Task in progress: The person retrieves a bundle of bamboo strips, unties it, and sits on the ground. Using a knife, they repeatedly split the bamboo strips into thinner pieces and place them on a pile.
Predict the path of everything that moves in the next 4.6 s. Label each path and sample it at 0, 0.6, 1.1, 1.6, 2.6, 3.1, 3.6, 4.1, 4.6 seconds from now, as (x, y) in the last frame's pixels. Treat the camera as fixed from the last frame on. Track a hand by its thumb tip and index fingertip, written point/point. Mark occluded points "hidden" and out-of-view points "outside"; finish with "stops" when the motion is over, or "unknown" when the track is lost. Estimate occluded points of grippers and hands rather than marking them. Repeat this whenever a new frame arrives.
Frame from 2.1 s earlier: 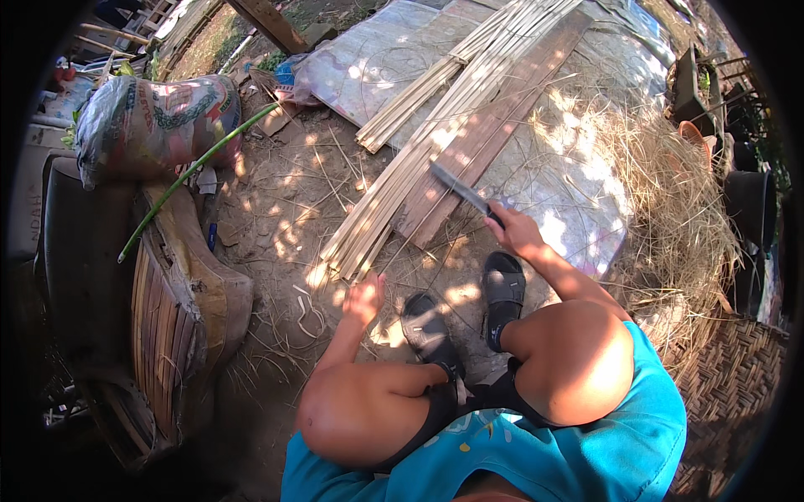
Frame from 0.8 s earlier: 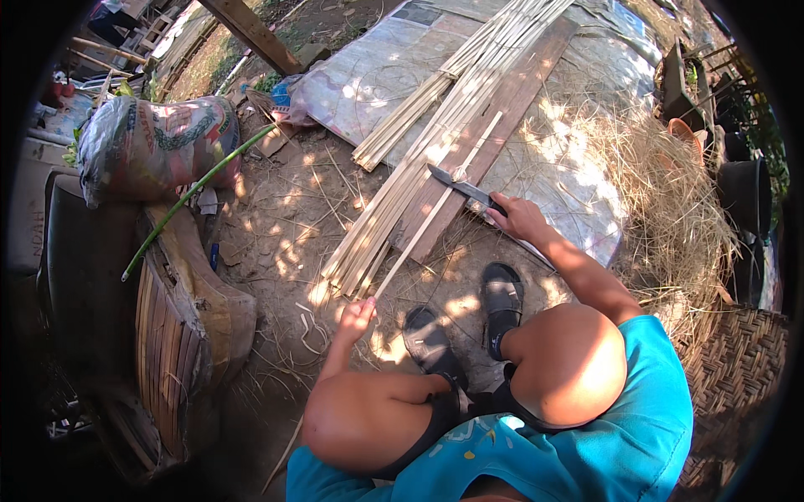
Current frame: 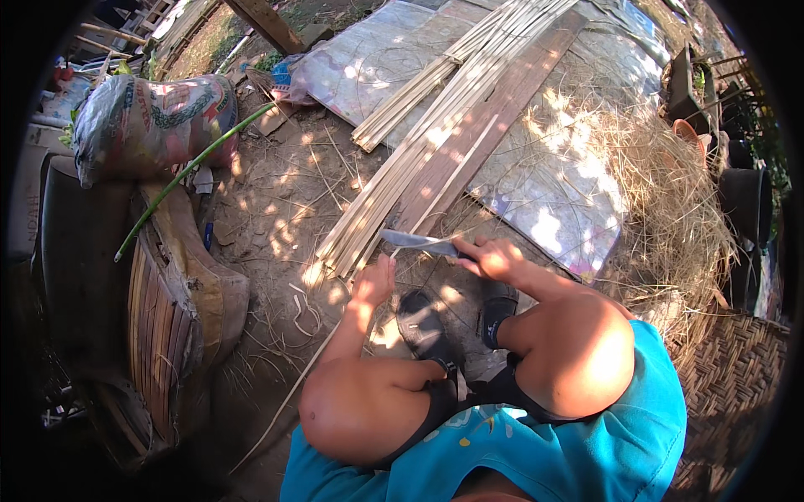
knife with dark handle: (425, 243) (473, 181) (423, 242) (420, 251) (474, 189) (473, 189) (473, 183) (498, 173) (496, 188)
thin bamboo strip: (371, 284) (381, 277) (372, 275) (365, 288) (374, 285) (380, 279) (380, 278) (290, 394) (290, 394)
left hand: (391, 268)/(384, 268) (395, 262)/(392, 275) (394, 250)/(386, 255) (389, 256)/(386, 272) (393, 270)/(386, 273) (375, 236)/(376, 241) (380, 275)/(375, 276) (311, 275)/(305, 268) (399, 151)/(394, 149)
right hand: (462, 264)/(458, 241) (490, 206)/(495, 195) (455, 268)/(453, 247) (461, 253)/(461, 234) (489, 216)/(496, 201) (490, 217)/(495, 201) (490, 211)/(497, 193) (503, 204)/(510, 192) (501, 222)/(511, 208)

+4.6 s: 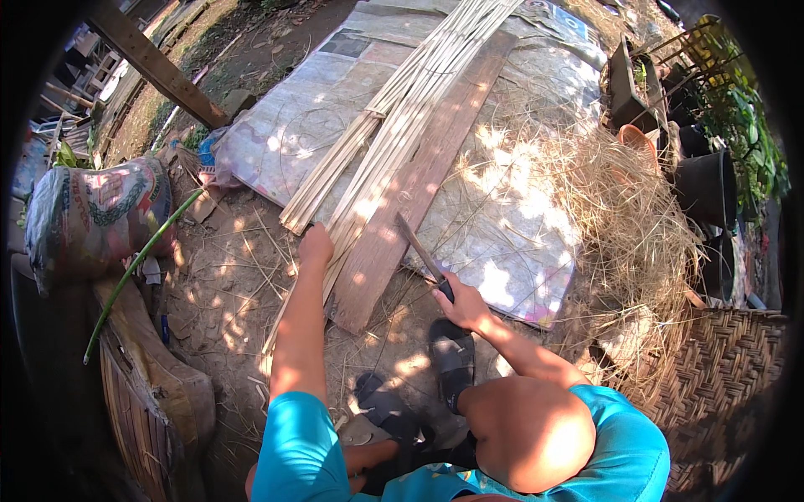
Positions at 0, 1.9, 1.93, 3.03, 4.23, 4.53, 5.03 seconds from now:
knife with dark handle: (427, 257) (371, 295) (375, 284) (424, 257) (366, 330) (420, 213) (395, 252)
thin bamboo strip: hidden (422, 183) (421, 182) (417, 197) (389, 224) (385, 236) (395, 226)
left hand: (325, 231)/(321, 229) (427, 187)/(419, 190) (427, 185)/(419, 188) (377, 247)/(357, 241) (327, 359)/(330, 374) (337, 362)/(337, 369) (312, 396)/(313, 401)
right hand: (437, 293)/(446, 274) (407, 334)/(406, 332) (408, 342)/(408, 339) (427, 291)/(430, 288) (412, 318)/(413, 304) (452, 250)/(458, 239) (444, 236)/(449, 224)

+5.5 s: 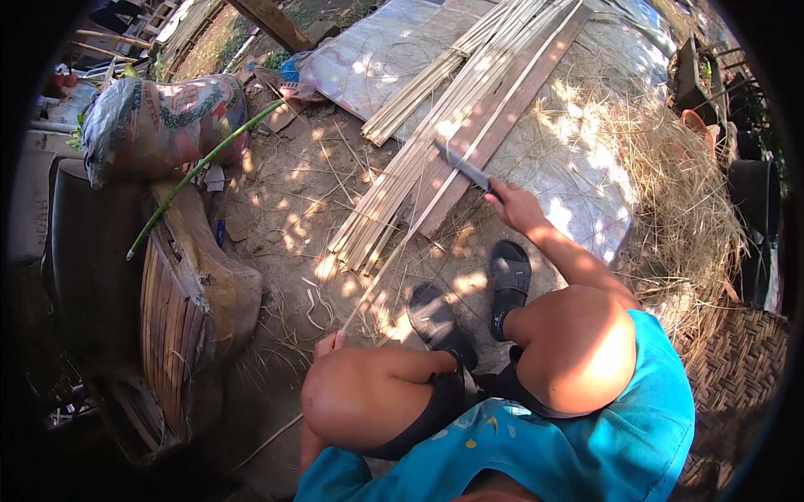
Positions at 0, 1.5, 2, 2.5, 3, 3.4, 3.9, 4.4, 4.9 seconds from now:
knife with dark handle: (469, 171) (424, 249) (468, 175) (435, 219) (448, 189) (452, 201) (441, 225) (426, 241) (562, 99)
thin bamboo strip: (450, 179) (462, 152) (457, 167) (448, 178) (416, 227) (415, 234) (420, 236) (406, 243) (396, 264)
left hand: (346, 329)/(347, 343) (366, 295)/(365, 303) (351, 321)/(349, 333) (394, 275)/(385, 275) (379, 280)/(379, 291) (388, 260)/(389, 282) (404, 263)/(399, 269) (372, 288)/(372, 290) (341, 330)/(338, 338)
right hand: (477, 218)/(482, 205) (467, 258)/(463, 241) (498, 188)/(502, 177) (476, 222)/(476, 211) (492, 201)/(495, 194) (487, 223)/(486, 206) (481, 223)/(481, 206) (484, 201)/(487, 189) (561, 122)/(569, 123)

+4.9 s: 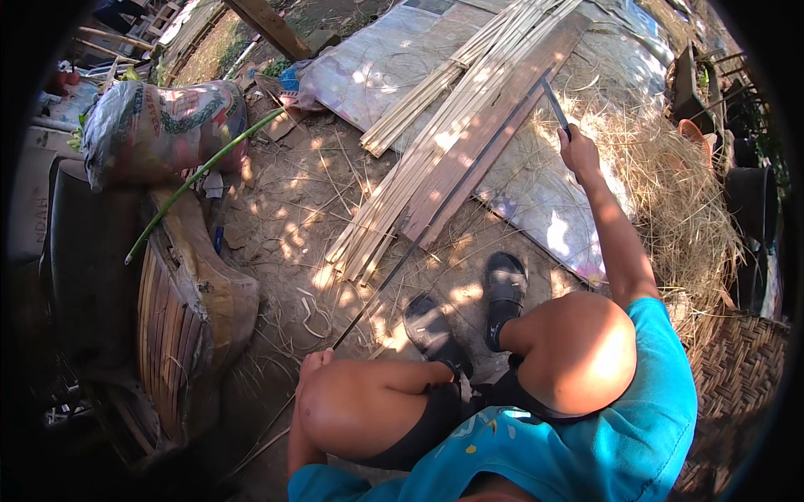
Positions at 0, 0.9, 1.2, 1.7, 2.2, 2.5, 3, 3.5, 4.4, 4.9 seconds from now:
knife with dark handle: (558, 110) (474, 173) (469, 174) (547, 119) (523, 139) (557, 132) (462, 193) (428, 243) (499, 146) (464, 195)
thin bamboo strip: (392, 275) (392, 268) (378, 284) (372, 295) (385, 293) (370, 297) (368, 304) (367, 295) (373, 269) (373, 284)
left hand: (338, 339)/(335, 348) (363, 301)/(365, 326) (380, 284)/(382, 299) (357, 315)/(356, 322) (380, 303)/(376, 305) (358, 319)/(354, 325) (361, 320)/(359, 329) (373, 295)/(368, 292) (366, 294)/(360, 303) (359, 278)/(365, 282)
right hand: (557, 134)/(565, 135) (490, 204)/(493, 191) (490, 218)/(490, 203) (557, 144)/(563, 140) (528, 168)/(534, 160) (550, 149)/(556, 152) (485, 218)/(487, 203) (467, 251)/(466, 232) (512, 176)/(517, 168) (484, 220)/(490, 202)

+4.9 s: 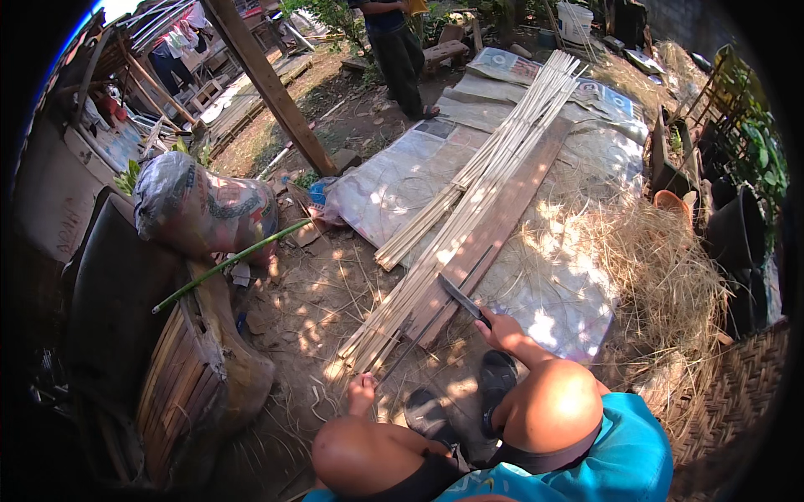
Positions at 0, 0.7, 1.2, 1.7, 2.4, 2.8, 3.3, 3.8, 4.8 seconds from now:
knife with dark handle: (465, 301) (468, 296) (495, 280) (490, 288) (490, 296) (484, 298) (493, 300) (409, 358) (463, 275)
thin bamboo strip: (383, 379) (365, 395) (360, 424) (343, 423) stops
thin bamboo strip: hidden hidden hidden hidden hidden hidden (423, 215) (478, 248) (492, 239)
left hand: (371, 371)/(376, 376) (272, 439)/(258, 426) (312, 451)/(302, 447) (358, 316)/(355, 311) (399, 260)/(391, 253) (415, 269)/(414, 268) (396, 247)/(386, 246) (481, 242)/(478, 251) (507, 241)/(496, 244)
right hand: (482, 321)/(488, 306) (486, 316)/(492, 303) (503, 306)/(511, 291) (496, 311)/(503, 299) (497, 318)/(505, 306) (492, 322)/(500, 310) (495, 327)/(504, 314) (462, 377)/(453, 366) (470, 337)/(467, 341)

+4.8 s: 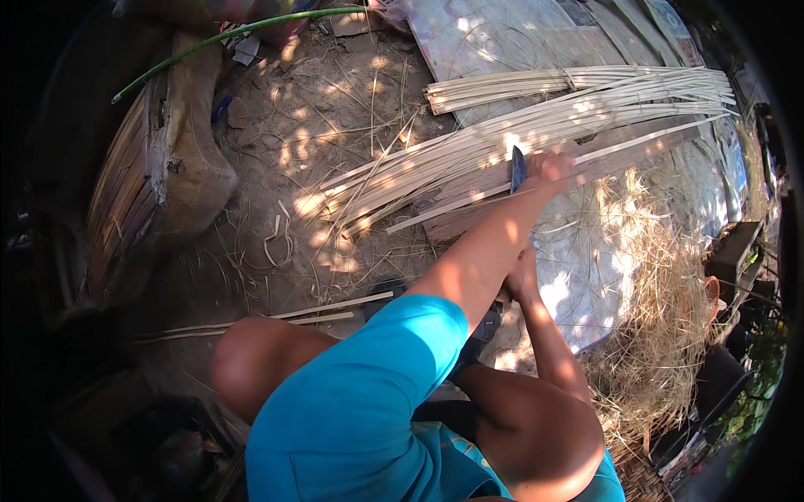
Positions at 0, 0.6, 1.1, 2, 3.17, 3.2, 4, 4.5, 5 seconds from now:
knife with dark handle: (518, 183) (477, 200) (526, 218) (618, 208) (530, 195) (579, 192) (606, 195) (562, 198) (516, 202)
thin bamboo strip: (568, 162) (566, 161) (551, 163) (545, 190) (499, 183) (505, 184) (519, 173) (528, 176) (522, 180)
left hand: (584, 180)/(567, 169) (582, 173)/(564, 167) (514, 172)/(493, 156) (385, 251)/(373, 254) (330, 280)/(325, 286) (324, 281)/(318, 284) (338, 265)/(331, 270) (354, 258)/(348, 263) (353, 257)/(347, 256)
right hand: (482, 262)/(475, 261) (467, 284)/(464, 273) (508, 255)/(514, 248) (588, 225)/(595, 226) (535, 230)/(542, 224) (545, 226)/(552, 221) (586, 221)/(590, 224) (556, 240)/(561, 233) (518, 243)/(524, 235)

